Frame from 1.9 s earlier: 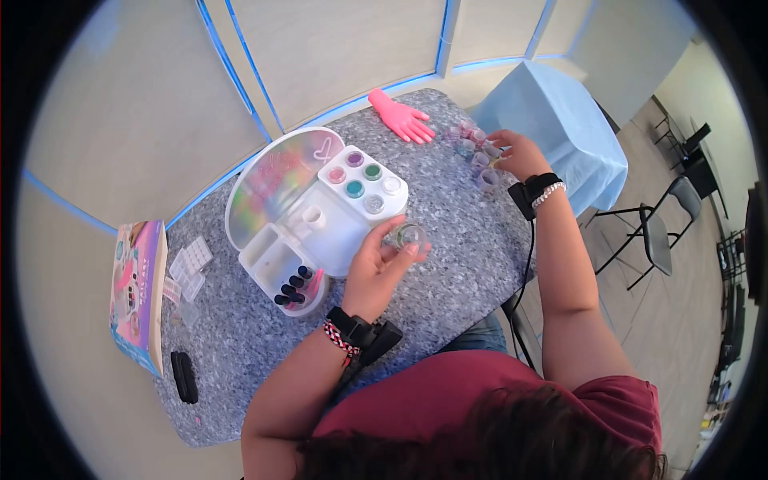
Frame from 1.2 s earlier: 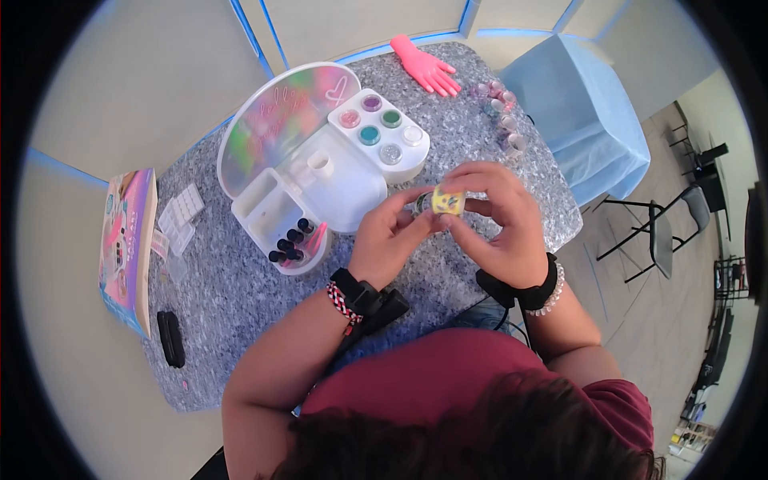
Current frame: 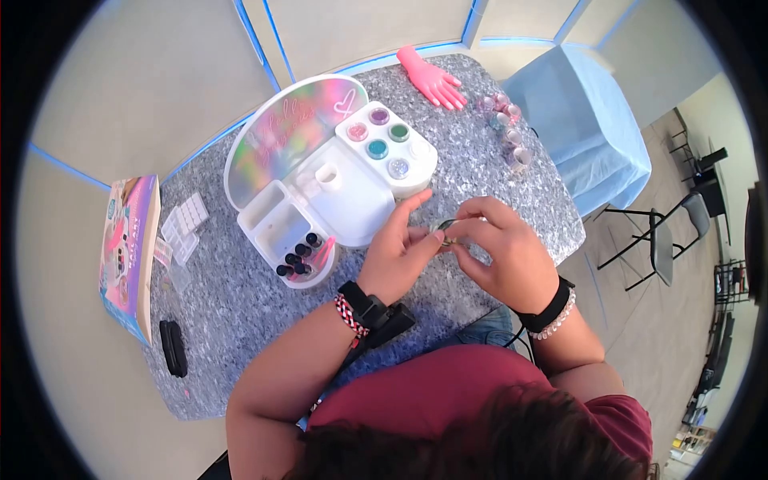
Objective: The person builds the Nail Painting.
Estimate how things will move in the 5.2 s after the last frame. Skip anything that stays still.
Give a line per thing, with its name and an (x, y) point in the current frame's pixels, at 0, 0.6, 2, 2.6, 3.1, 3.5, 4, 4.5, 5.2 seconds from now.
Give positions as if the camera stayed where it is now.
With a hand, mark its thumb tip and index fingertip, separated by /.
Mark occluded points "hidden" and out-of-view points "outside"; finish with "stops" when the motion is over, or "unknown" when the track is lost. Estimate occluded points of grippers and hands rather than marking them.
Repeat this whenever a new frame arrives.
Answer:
green patterned nail foil roll: (445, 235) (471, 204) (472, 194) stops
yellow patterned nail foil roll: (448, 238) (470, 204) hidden hidden hidden hidden hidden hidden hidden
pink and white nail foil roll: (512, 113) (512, 113) (455, 237) (466, 254) (448, 234) (454, 234) (459, 237) (472, 269) (469, 252)
left hand: (433, 234)/(426, 195) (435, 220)/(428, 190) (432, 228)/(452, 214) (451, 251)/(462, 234) (435, 228)/(448, 212) (440, 228)/(444, 194) (446, 245)/(426, 185) (460, 272)/(452, 203) (461, 252)/(439, 197)
right hand: (463, 246)/(456, 226) (467, 222)/(465, 184) (467, 246)/(466, 203) (485, 222)/(480, 217) (531, 206)/(526, 202) (458, 271)/(445, 259) (485, 295)/(467, 277) (483, 249)/(476, 241) (474, 263)/(464, 237)

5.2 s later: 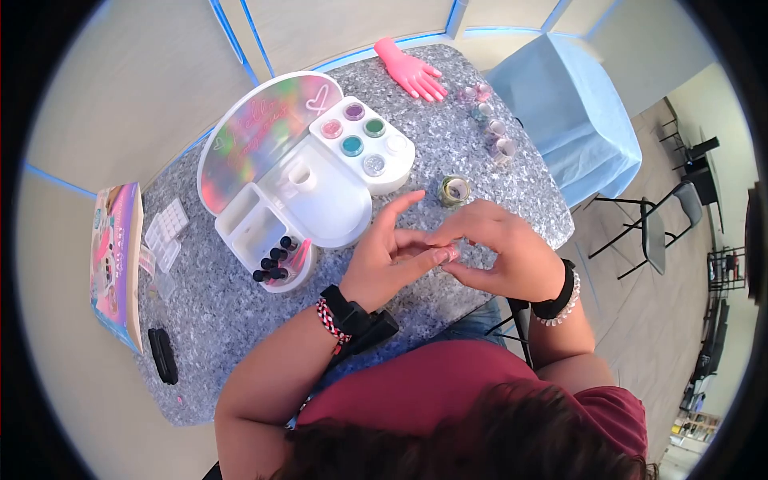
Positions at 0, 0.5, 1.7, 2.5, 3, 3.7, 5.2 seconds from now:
pink and white nail foil roll: (446, 253) (463, 188) hidden hidden hidden hidden hidden
bright pink patterned nail foil roll: (481, 92) (481, 92) (481, 92) (495, 75) (431, 216) (422, 229) (420, 227)
left hand: (440, 251)/(417, 193) (425, 230)/(415, 192) (417, 224)/(425, 205) (414, 219)/(427, 203) (427, 239)/(427, 207) (421, 231)/(425, 223) (416, 232)/(421, 215)
right hand: (453, 263)/(441, 236) (465, 199)/(464, 179) (455, 214)/(453, 170) (489, 79)/(488, 61) (441, 235)/(440, 202) (448, 238)/(442, 219) (435, 273)/(420, 259)

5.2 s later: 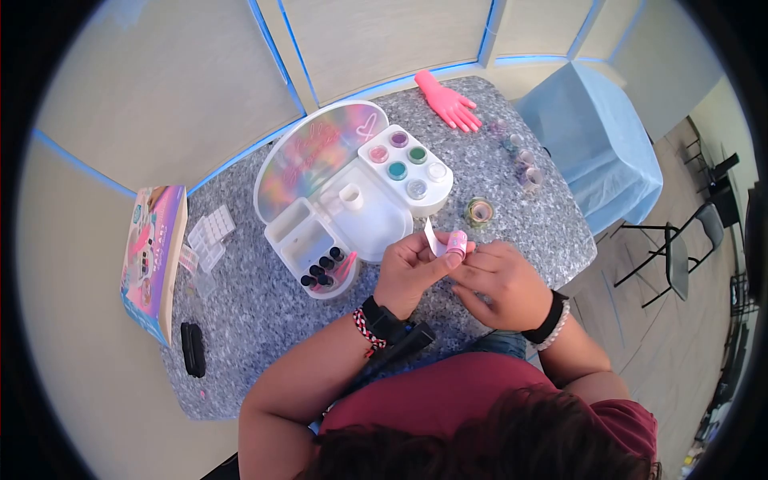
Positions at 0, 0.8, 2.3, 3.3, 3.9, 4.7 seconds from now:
green patterned nail foil roll: (479, 211) (479, 211) (479, 211) (469, 269) (300, 249) hidden
bright pink patterned nail foil roll: (456, 245) (465, 253) (481, 213) hidden hidden hidden
left hand: (452, 249)/(457, 235) (454, 253)/(458, 239) (445, 234)/(460, 225) (459, 281)/(475, 238) (292, 259)/(301, 232) (347, 253)/(356, 225)
right hand: (467, 287)/(455, 272) (492, 268)/(487, 259) (490, 216)/(484, 203) (474, 268)/(450, 217) (505, 260)/(490, 220) (541, 187)/(548, 178)

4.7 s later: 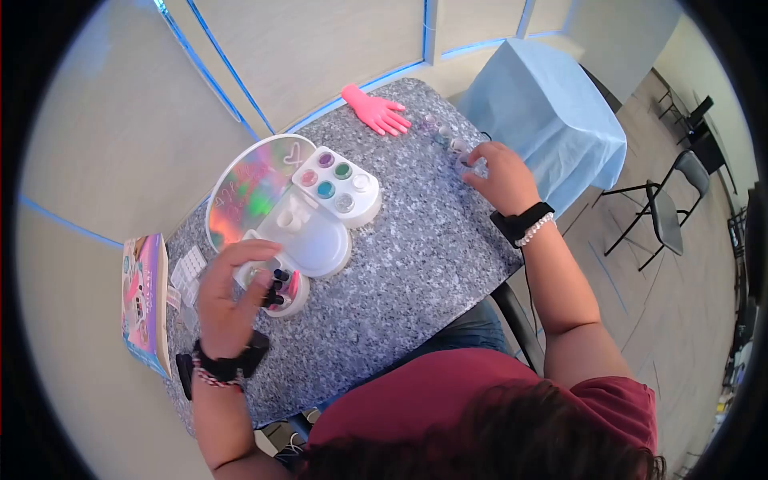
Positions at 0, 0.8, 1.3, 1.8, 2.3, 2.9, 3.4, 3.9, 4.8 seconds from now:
purple dotted nail foil roll: (476, 168) (361, 253) (360, 249) (360, 252) (360, 262) (361, 257) (360, 264) (368, 270) (355, 249)
left hand: (268, 271)/(270, 247) (360, 266)/(346, 232) (351, 266)/(316, 227) (345, 267)/(323, 228) (356, 266)/(334, 232) (361, 272)/(348, 246) (358, 270)/(340, 239) (315, 247)/(352, 233) (342, 257)/(342, 244)
right hand: (471, 173)/(477, 163) (378, 263)/(371, 224) (371, 255)/(368, 219) (368, 252)/(365, 236) (371, 259)/(357, 240) (371, 264)/(355, 238) (374, 266)/(361, 254) (372, 262)/(361, 252) (444, 153)/(444, 131)

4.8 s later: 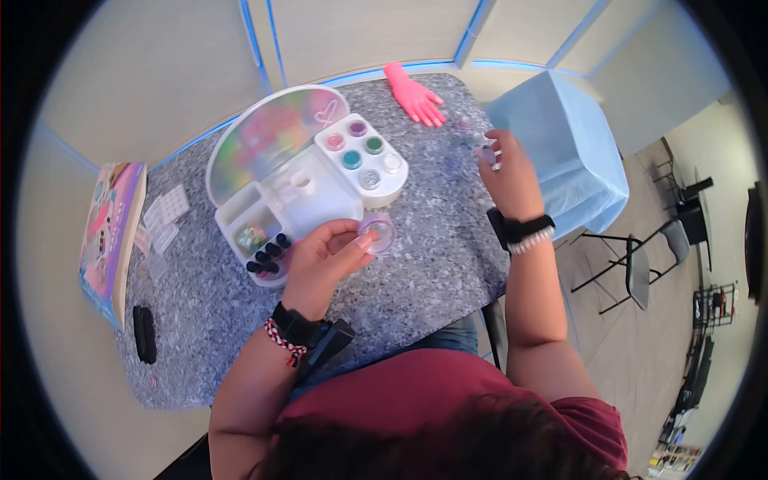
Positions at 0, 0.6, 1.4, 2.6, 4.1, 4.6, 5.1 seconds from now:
purple dotted nail foil roll: (376, 232) (363, 228) (370, 230) (360, 232) (353, 234) (349, 226) (359, 230)
pale lavender nail foil roll: (488, 154) (375, 229) (374, 227) hidden hidden hidden hidden
blue floral nail foil roll: (462, 152) (462, 152) hidden (389, 221) (370, 230) (367, 229) (373, 232)
left hand: (363, 237)/(360, 222) (357, 231)/(354, 221) (365, 239)/(352, 211) (372, 246)/(360, 211) (370, 247)/(353, 210) (362, 242)/(344, 207) (367, 246)/(352, 208)
right hand: (481, 159)/(488, 139) (395, 251)/(380, 237) (469, 135)/(465, 123) (395, 237)/(399, 202) (383, 242)/(380, 214) (385, 240)/(376, 213) (391, 232)/(375, 198)

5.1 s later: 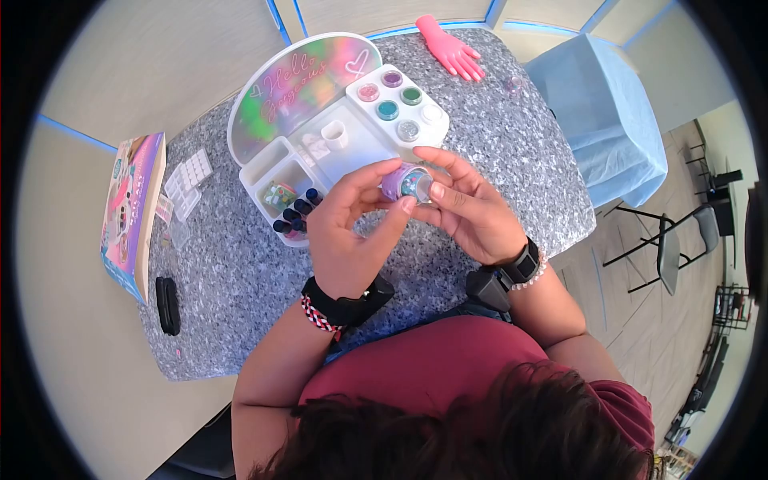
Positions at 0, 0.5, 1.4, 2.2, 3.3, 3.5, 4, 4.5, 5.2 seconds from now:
purple dotted nail foil roll: (400, 182) (402, 181) (414, 193) hidden hidden hidden hidden hidden (409, 226)
small lilac nail foil roll: (511, 83) (511, 83) (516, 80) (411, 201) (401, 190) (384, 186) (419, 213) (411, 210) (401, 215)
left hand: (408, 201)/(392, 158) (404, 195)/(387, 157) (406, 199)/(396, 165) (414, 204)/(411, 180) (402, 195)/(376, 152) (396, 191)/(368, 151) (421, 229)/(390, 153) (414, 206)/(377, 146) (370, 173)/(386, 165)
right hand: (436, 185)/(416, 148) (420, 196)/(418, 158) (508, 84)/(504, 70) (431, 217)/(412, 176) (417, 219)/(400, 169) (413, 218)/(392, 167) (449, 222)/(413, 182) (428, 220)/(423, 202) (428, 223)/(414, 210)

